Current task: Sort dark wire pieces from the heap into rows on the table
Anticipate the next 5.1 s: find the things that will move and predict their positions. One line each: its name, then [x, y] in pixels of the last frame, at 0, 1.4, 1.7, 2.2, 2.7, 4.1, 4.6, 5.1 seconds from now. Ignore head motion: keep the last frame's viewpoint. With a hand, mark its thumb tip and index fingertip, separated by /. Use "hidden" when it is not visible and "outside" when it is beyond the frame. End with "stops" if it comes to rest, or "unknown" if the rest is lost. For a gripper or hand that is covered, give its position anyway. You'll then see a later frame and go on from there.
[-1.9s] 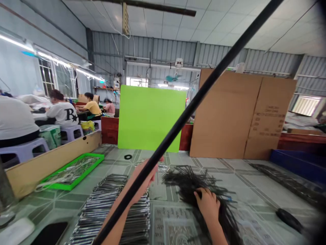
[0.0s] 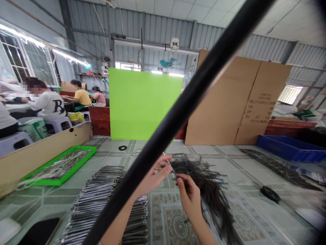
thin silver metal rod: hidden hidden hidden hidden hidden [129, 148] [119, 151] [113, 152]
left hand: [173, 167]/[175, 160] [117, 148]/[124, 151] [123, 150]/[129, 153] [119, 148]/[127, 152] [120, 150]/[129, 153] [131, 172]/[136, 161] [126, 169]/[125, 167] [119, 168]/[114, 163]
right hand: [179, 179]/[176, 177] [136, 179]/[134, 179] [153, 168]/[153, 161] [150, 166]/[150, 165] [149, 168]/[149, 167] [193, 241]/[173, 192] [190, 206]/[191, 216] [198, 217]/[186, 209]

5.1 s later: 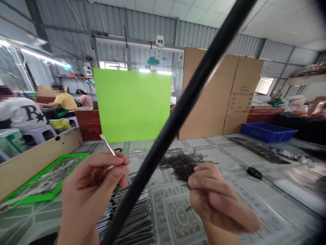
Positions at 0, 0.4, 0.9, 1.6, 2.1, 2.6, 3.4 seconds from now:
thin silver metal rod: [113, 153] [119, 155] [129, 145] [132, 150] [134, 148] [135, 154] hidden
left hand: [121, 168]/[116, 164] [124, 157]/[122, 152] [137, 158]/[136, 151] [138, 153]/[139, 150] [141, 152]/[145, 150] [135, 172]/[149, 160] outside/[158, 174]
right hand: [200, 198]/[189, 193] [193, 153]/[192, 154] [187, 168]/[188, 168] [194, 159]/[192, 158] [190, 161]/[190, 161] [190, 162]/[189, 161] [187, 165]/[187, 164]

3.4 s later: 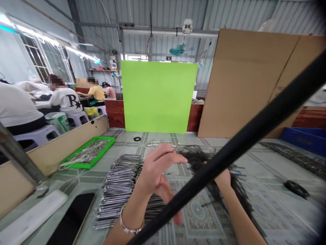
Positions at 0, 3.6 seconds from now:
left hand: [186, 233]/[187, 164] [187, 168]/[181, 169]

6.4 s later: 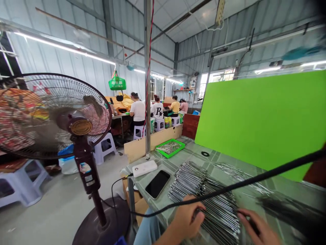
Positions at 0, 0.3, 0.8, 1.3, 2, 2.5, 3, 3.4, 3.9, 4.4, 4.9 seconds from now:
left hand: [203, 215]/[207, 211] [196, 210]/[200, 209] [201, 216]/[203, 217] [204, 218]/[206, 220] [203, 218]/[205, 220] [204, 219]/[206, 222] [201, 216]/[203, 204] [202, 216]/[203, 201] [202, 218]/[204, 203] [202, 218]/[205, 205] [204, 219]/[206, 206]
right hand: [240, 218]/[237, 212] [227, 204]/[223, 203] [215, 198]/[211, 197] [214, 200]/[211, 198] [212, 200]/[209, 198] [213, 201]/[210, 200] [273, 207]/[260, 199] [252, 199]/[240, 193] [244, 197]/[240, 189] [247, 196]/[241, 191] [252, 198]/[244, 194]

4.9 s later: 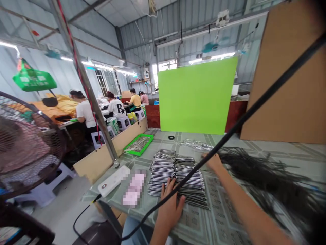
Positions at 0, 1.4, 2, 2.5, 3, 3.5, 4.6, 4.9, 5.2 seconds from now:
thin silver metal rod: hidden [210, 176] [187, 198] [185, 200] stops
dark wire piece: hidden hidden hidden hidden hidden [259, 201] [205, 219] [204, 219] [204, 222]
left hand: [182, 197]/[181, 184] [192, 200]/[197, 194] [191, 201]/[193, 199] [187, 200]/[189, 198] [186, 198]/[189, 197] [185, 200]/[187, 198] [182, 194]/[177, 185] stops
right hand: [206, 158]/[201, 157] [216, 173]/[212, 174] [247, 196]/[248, 191] [256, 196]/[256, 195] [251, 191]/[252, 187] [262, 202]/[262, 202] [217, 231]/[213, 231] [215, 231]/[210, 230] [214, 231]/[209, 231]

